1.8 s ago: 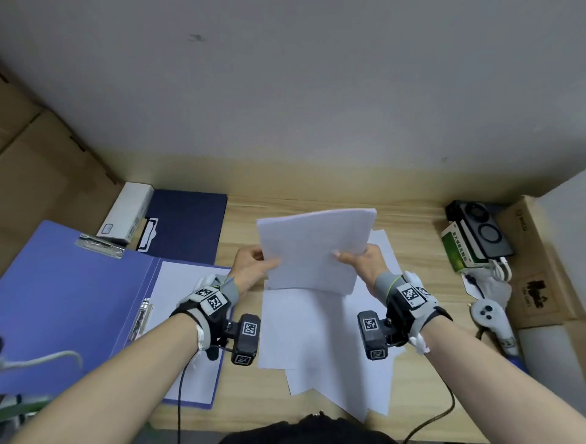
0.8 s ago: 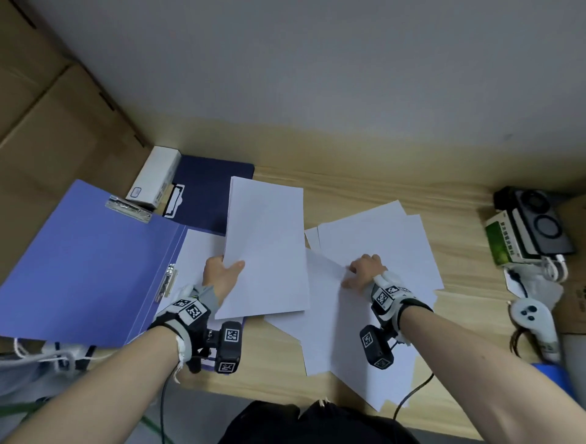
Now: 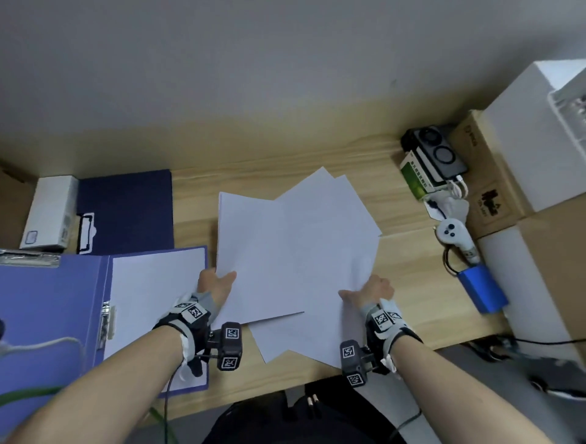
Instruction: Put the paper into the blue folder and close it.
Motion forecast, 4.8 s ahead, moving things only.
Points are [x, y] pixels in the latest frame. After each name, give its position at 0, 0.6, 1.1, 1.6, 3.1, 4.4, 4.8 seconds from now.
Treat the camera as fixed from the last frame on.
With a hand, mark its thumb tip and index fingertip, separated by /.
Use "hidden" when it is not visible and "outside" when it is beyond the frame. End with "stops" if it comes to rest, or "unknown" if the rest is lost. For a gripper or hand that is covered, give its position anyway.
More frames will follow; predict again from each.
stack of white paper: [256, 256] [236, 224] [239, 220] [265, 220] [259, 204] [248, 213] [204, 232]
loose white sheets: [316, 298] [344, 269] [293, 233] hidden hidden hidden hidden
loose white sheets: [337, 209] [337, 209] [337, 209] [337, 209] [337, 209] [337, 209] [303, 224]
left hand: [233, 272]/[232, 275] [207, 240]/[210, 246] [243, 247]/[240, 252] [225, 222]/[233, 227] [223, 194]/[216, 186] [226, 227]/[223, 232] [181, 249]/[184, 253]
right hand: [339, 292]/[368, 289] [382, 252]/[386, 245] [332, 207]/[340, 199] [302, 208]/[309, 199] [276, 193]/[283, 183] [274, 214]/[274, 204] [298, 222]/[277, 196]

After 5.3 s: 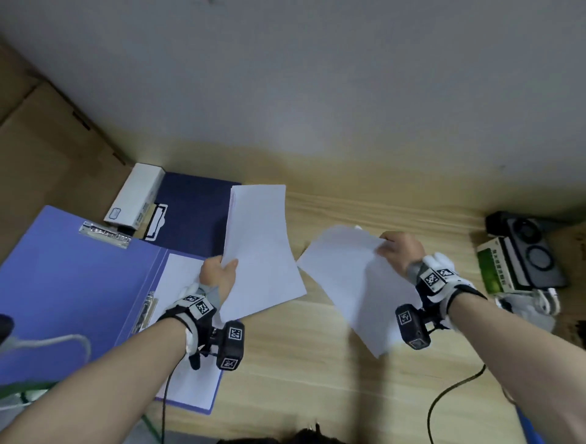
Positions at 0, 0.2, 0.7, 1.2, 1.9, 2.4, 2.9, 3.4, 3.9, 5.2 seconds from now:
stack of white paper: [260, 251] [273, 241] [338, 241] [347, 228] [336, 260] [251, 292] [157, 301] [196, 300] [276, 326] [336, 336]
loose white sheets: [362, 284] [373, 293] hidden hidden hidden hidden hidden hidden hidden hidden
blue folder: [124, 307] [124, 307] [124, 307] [124, 307] [124, 307] [124, 307] [99, 322] [169, 315] [331, 340] [326, 343]
left hand: [234, 261]/[236, 268] [245, 254]/[245, 265] [311, 242]/[296, 238] [319, 236]/[314, 224] [313, 251]/[306, 241] [230, 290]/[224, 285] [126, 302]/[109, 302] [168, 295]/[150, 293] [253, 318]/[229, 311] [249, 297]/[256, 263]
right hand: [377, 252]/[375, 246] [396, 234]/[396, 229] [372, 231]/[380, 223] [375, 234]/[387, 225] [351, 261]/[361, 255] [272, 273]/[278, 267] [227, 309]/[231, 319] [273, 301]/[273, 291] [416, 318]/[418, 313] [361, 334]/[364, 334]

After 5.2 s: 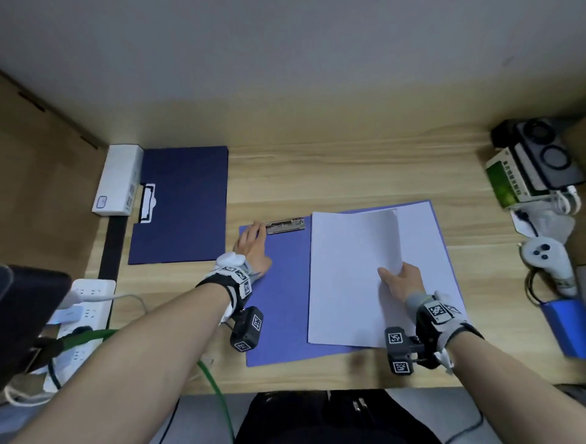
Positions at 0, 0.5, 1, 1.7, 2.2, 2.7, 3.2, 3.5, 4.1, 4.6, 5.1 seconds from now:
stack of white paper: [355, 278] [354, 276] [355, 276] [355, 290] [317, 298] [299, 292] [298, 286] [298, 285] [298, 281] [297, 284] [300, 288]
left hand: [260, 257]/[260, 222] [260, 253]/[268, 219] [303, 220]/[316, 208] [308, 289]/[306, 296] [278, 301]/[278, 302] [257, 290]/[251, 294] [252, 285]/[249, 290] [254, 284]/[244, 290] [251, 279]/[245, 283] [250, 277]/[265, 246] [260, 285]/[266, 245]
right hand: [380, 270]/[383, 271] [380, 268]/[383, 269] [379, 270]/[383, 271] [379, 280]/[383, 278] [341, 290]/[344, 286] [333, 281]/[339, 283] [335, 274]/[340, 273] [336, 269]/[341, 269] [331, 268]/[340, 254] [333, 269]/[320, 249] [321, 224]/[321, 211]

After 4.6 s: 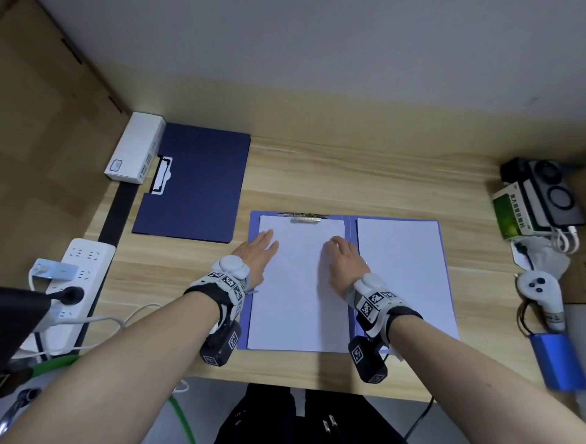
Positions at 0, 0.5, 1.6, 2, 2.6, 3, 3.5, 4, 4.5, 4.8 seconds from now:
stack of white paper: [299, 282] [302, 286] [302, 286] [302, 286] [302, 286] [293, 266] hidden hidden hidden hidden
blue folder: [352, 282] [352, 282] [352, 282] [352, 282] [357, 288] [345, 274] [377, 282] [366, 285] [291, 229] [227, 192]
left hand: [256, 266]/[275, 238] [265, 275]/[277, 237] [270, 224]/[290, 196] [266, 234]/[278, 209] [258, 267]/[252, 265] [272, 228]/[261, 226] [366, 220]/[374, 233] [342, 301]/[324, 295] [251, 251]/[237, 238] [177, 208]/[172, 196]
right hand: [339, 271]/[329, 250] [334, 226]/[335, 214] [319, 260]/[319, 234] [318, 269]/[316, 233] [339, 269]/[336, 251] [322, 273]/[322, 245] [423, 250]/[413, 256] [411, 308]/[415, 307] [324, 254]/[336, 243] [253, 207]/[269, 198]

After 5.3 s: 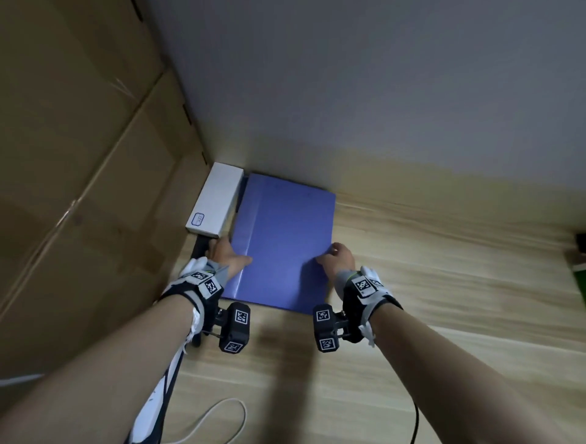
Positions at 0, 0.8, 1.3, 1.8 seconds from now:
blue folder: [281, 243] [361, 238] [358, 258] [297, 250]
dark navy clipboard folder: [243, 186] [365, 230] [367, 255] hidden
left hand: [250, 260]/[229, 243] [315, 269]/[305, 239] [318, 283]/[307, 258] [270, 234]/[255, 240]
right hand: [319, 261]/[325, 253] [395, 273]/[407, 255] [389, 284]/[398, 266] [328, 250]/[337, 251]

